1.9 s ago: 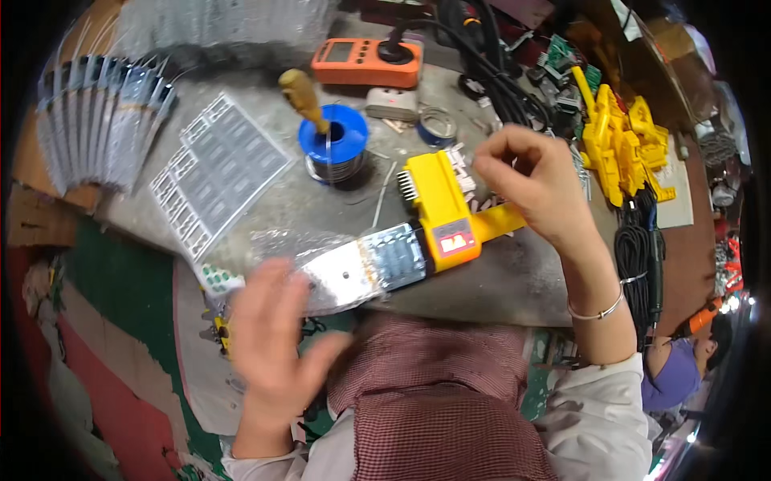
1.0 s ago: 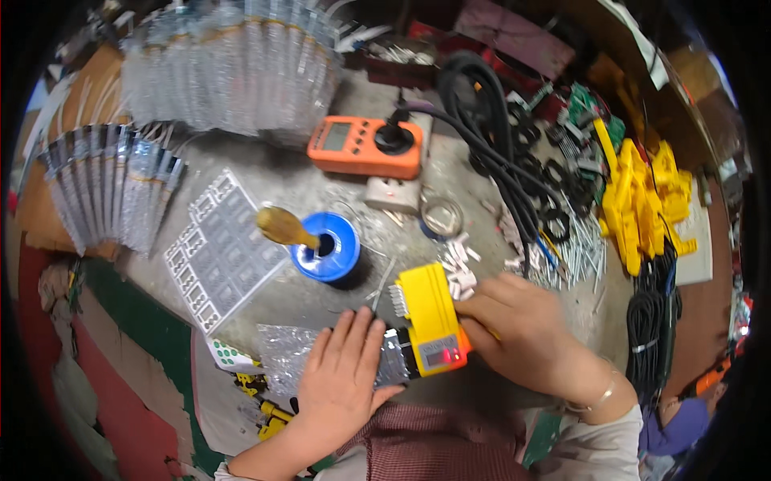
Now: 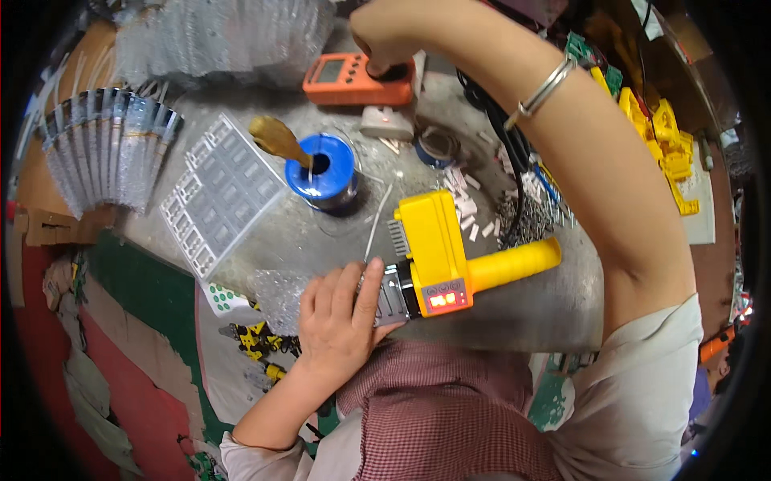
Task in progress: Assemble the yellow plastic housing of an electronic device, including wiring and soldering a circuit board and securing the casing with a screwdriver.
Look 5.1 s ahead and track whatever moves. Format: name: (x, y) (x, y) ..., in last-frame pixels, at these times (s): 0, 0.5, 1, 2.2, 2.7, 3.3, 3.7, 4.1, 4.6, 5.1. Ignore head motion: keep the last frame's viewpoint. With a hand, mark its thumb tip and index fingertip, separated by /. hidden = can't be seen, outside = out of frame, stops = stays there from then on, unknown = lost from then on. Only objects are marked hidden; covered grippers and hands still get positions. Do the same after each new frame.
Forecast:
yellow heating tool with bubble-wrapped metal plate: (410, 289) (407, 286) (403, 296) (466, 298) stops
left hand: (395, 317)/(372, 260) (403, 322)/(374, 258) (395, 317)/(372, 265) (448, 360)/(469, 330) (461, 359)/(470, 330) (455, 363)/(465, 333) (464, 359)/(467, 331) (466, 359)/(469, 334) (465, 354)/(468, 331) (462, 349)/(467, 332)
right hand: (374, 72)/(375, 58) (380, 77)/(378, 64) (378, 81)/(374, 60) (565, 262)/(560, 238) (506, 309)/(504, 300) (479, 309)/(475, 299) (480, 309)/(470, 296) (471, 320)/(462, 302) (479, 314)/(464, 297) (481, 311)/(464, 299)

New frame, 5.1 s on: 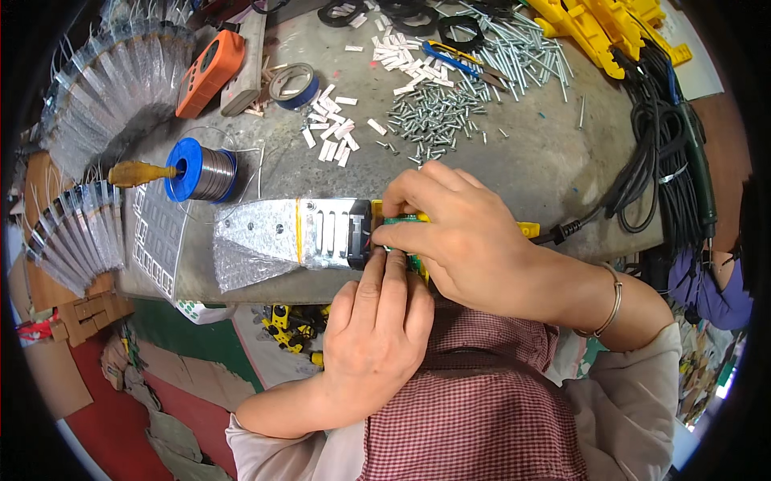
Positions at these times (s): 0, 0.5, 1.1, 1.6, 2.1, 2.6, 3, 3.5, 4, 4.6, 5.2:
yellow heating tool with bubble-wrapped metal plate: (364, 234) (368, 231) (362, 232) (367, 229) (351, 250) (361, 235) (364, 234) (380, 226) (376, 229) (387, 227) (389, 231)
yellow plastic housing cover: hidden hidden hidden hidden hidden hidden (527, 161) (716, 153) (654, 214) (490, 230) (445, 252)
black power cord: (636, 174) (636, 174) (629, 171) (629, 167) (635, 157) stops
left hand: (411, 298)/(408, 275) (408, 287)/(408, 267) (407, 268)/(435, 212) (411, 278)/(452, 215) (413, 305)/(449, 234) (423, 276)/(456, 222) (426, 286)/(453, 229) (432, 279)/(463, 213) (435, 273)/(459, 219) (431, 309)/(431, 268) (399, 327)/(393, 282)
right hand: (418, 245)/(385, 236) (500, 224)/(457, 195) (557, 230)/(554, 210) (559, 221)/(558, 207) (562, 161)/(558, 128) unknown

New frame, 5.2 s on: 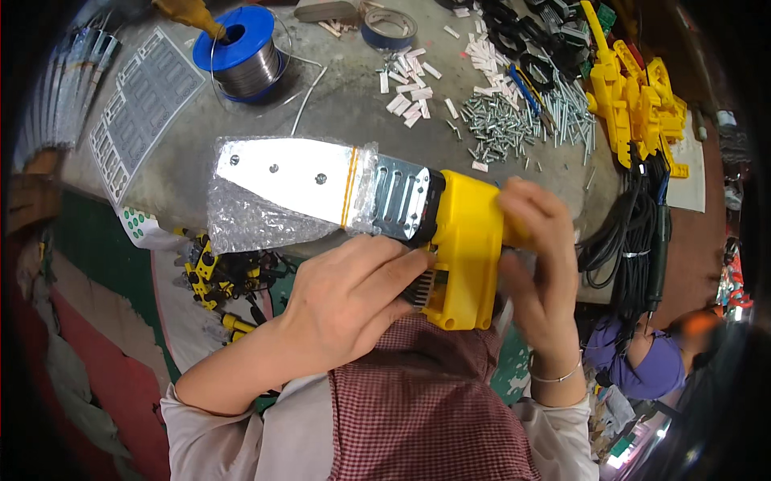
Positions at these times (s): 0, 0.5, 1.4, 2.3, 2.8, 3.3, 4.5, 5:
yellow heating tool with bubble-wrapped metal plate: (428, 207) (426, 203) (446, 226) (483, 222) (485, 229) stops
yellow plastic housing cover: (467, 247) (472, 211) (464, 242) (458, 249) stops
left hand: (402, 309)/(422, 259) (417, 295)/(438, 245) (350, 216)/(354, 140) (431, 193)/(433, 179) (433, 130)/(450, 125) (453, 188)/(464, 178) (422, 341)/(442, 322) (410, 349)/(427, 328)
right hand: (497, 251)/(506, 202) (455, 298)/(453, 291) (529, 186)/(515, 142) (528, 194)/(531, 192) (540, 175)/(541, 167) (518, 166)/(521, 153) (553, 244)/(559, 230) (564, 221)/(564, 205)

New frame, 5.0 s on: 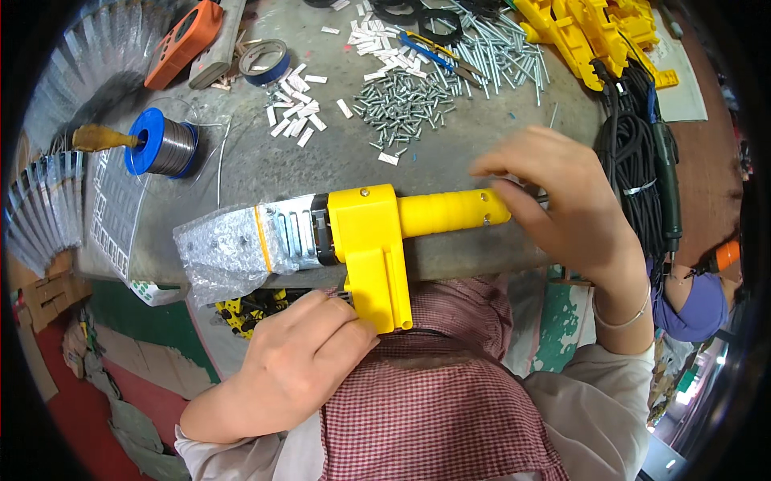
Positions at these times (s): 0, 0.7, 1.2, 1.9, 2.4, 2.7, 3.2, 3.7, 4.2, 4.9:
yellow heating tool with bubble-wrapped metal plate: (330, 228) (330, 228) (330, 228) (330, 228) (330, 228) (330, 228) (392, 230) (359, 248) (322, 226) (345, 236)
yellow plastic housing cover: (373, 250) (373, 250) (373, 250) (373, 250) (373, 250) (373, 250) (385, 266) (367, 274) (336, 219) (363, 229)
dark green electric screwdriver: (666, 180) (666, 180) (666, 180) (666, 180) (666, 180) (666, 180) (666, 180) (677, 161) (680, 237) (636, 186)
long silver screw: hidden hidden hidden (532, 214) (432, 248) (400, 238) hidden hidden hidden hidden
left hand: (360, 352)/(366, 333) (321, 332)/(316, 323) (327, 301)/(334, 289) (499, 58)/(508, 54) (367, 227)/(371, 208) (383, 187)/(391, 173) (407, 198)/(446, 186) (399, 215)/(393, 207) (438, 232)/(451, 197) (471, 240)/(468, 205)
right hand: (503, 185)/(493, 168) (428, 341)/(420, 340) (552, 149)/(549, 135) (555, 222)/(559, 203) (442, 252)/(456, 241) (410, 253)/(417, 242) (652, 224)/(656, 212) (668, 188)/(688, 168) (727, 304)/(713, 153) (659, 344)/(631, 144)

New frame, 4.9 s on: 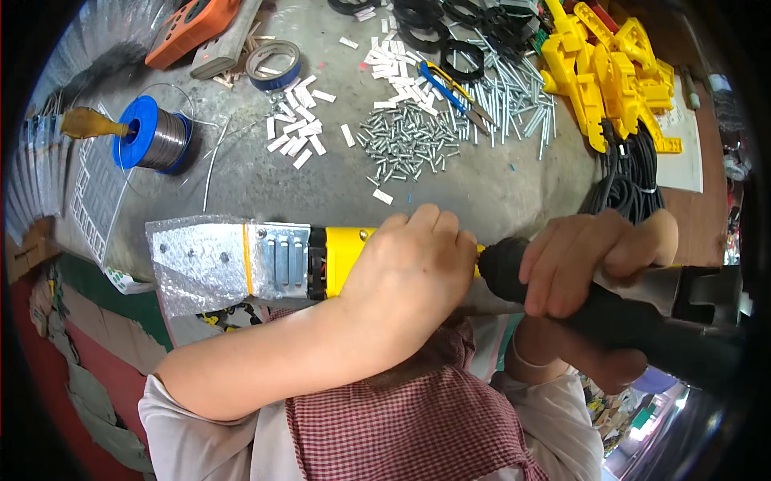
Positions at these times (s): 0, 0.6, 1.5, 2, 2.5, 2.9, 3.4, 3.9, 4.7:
yellow heating tool with bubble-wrapped metal plate: (328, 261) (326, 258) (339, 219) (347, 221) (342, 228) (357, 219) (364, 226) (332, 265) (316, 281)
yellow plastic housing cover: (346, 255) (344, 251) (390, 228) (384, 226) (376, 225) (396, 220) (400, 225) (383, 282) (356, 305)
dark green electric screwdriver: (614, 319) (600, 350) (552, 406) (355, 468) (355, 469) (419, 457) (384, 442) (612, 277) (542, 244)
left hand: (449, 283)/(453, 252) (448, 276)/(456, 250) (373, 299)/(410, 256) (386, 296)/(416, 268) (385, 302)/(414, 272) (399, 312)/(414, 272) (401, 298)/(417, 286) (383, 373)/(379, 313) (331, 333)/(304, 260)
right hand: (599, 426)/(624, 255) (610, 449)/(640, 310) outside/(708, 364) outside outside outside/(487, 479) outside (728, 328)/(721, 196) (607, 230)/(580, 203)

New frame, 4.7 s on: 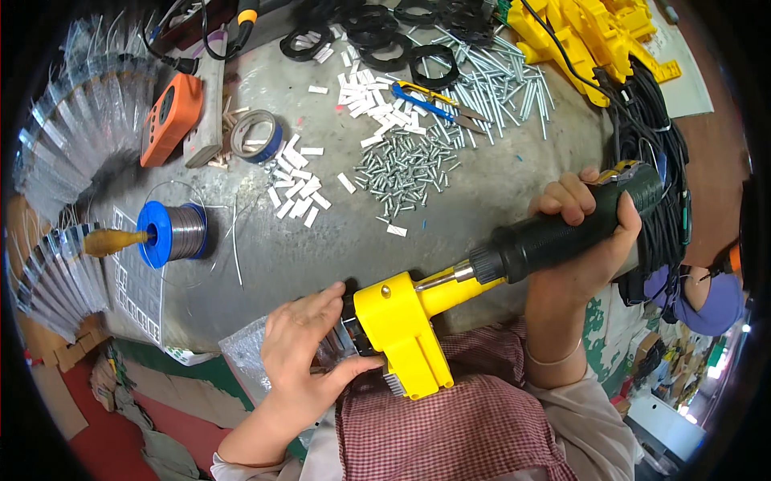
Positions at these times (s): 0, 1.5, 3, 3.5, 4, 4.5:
yellow heating tool with bubble-wrapped metal plate: (357, 320) (365, 323) (366, 313) (372, 316) (373, 314) (355, 315)
dark green electric screwdriver: (566, 231) (550, 228) (569, 267) (582, 270) (586, 271) (574, 236)
left hand: (381, 364)/(339, 305) (366, 335)/(363, 290) (382, 350)/(340, 288) (393, 352)/(349, 289) (390, 346)/(350, 289) (378, 355)/(339, 294)
right hand: (630, 196)/(595, 176) (617, 179)/(583, 171) (635, 246)/(608, 225) (645, 253)/(619, 231) (652, 250)/(626, 232) (646, 202)/(607, 174)

